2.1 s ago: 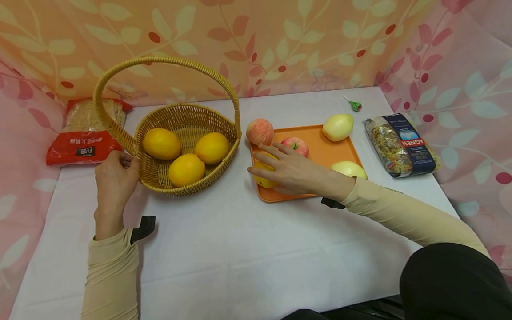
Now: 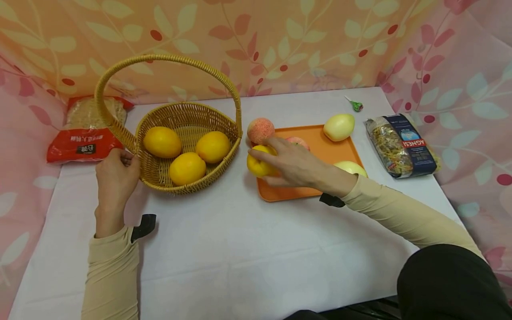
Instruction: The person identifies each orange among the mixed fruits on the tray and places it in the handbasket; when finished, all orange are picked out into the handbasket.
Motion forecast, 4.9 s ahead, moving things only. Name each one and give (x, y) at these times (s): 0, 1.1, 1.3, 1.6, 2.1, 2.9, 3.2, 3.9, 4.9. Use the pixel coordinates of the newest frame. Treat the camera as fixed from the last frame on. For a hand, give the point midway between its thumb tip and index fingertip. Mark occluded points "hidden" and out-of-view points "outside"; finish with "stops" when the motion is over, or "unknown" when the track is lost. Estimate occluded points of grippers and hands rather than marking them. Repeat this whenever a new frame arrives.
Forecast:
yellow orange: (262, 161) (235, 146) (227, 141) (216, 135) (203, 122) (189, 111) (188, 113) (193, 122) (197, 126)
right hand: (255, 166) (231, 148) (223, 144) (212, 138) (201, 124) (185, 112) (184, 114) (185, 119) (189, 124)

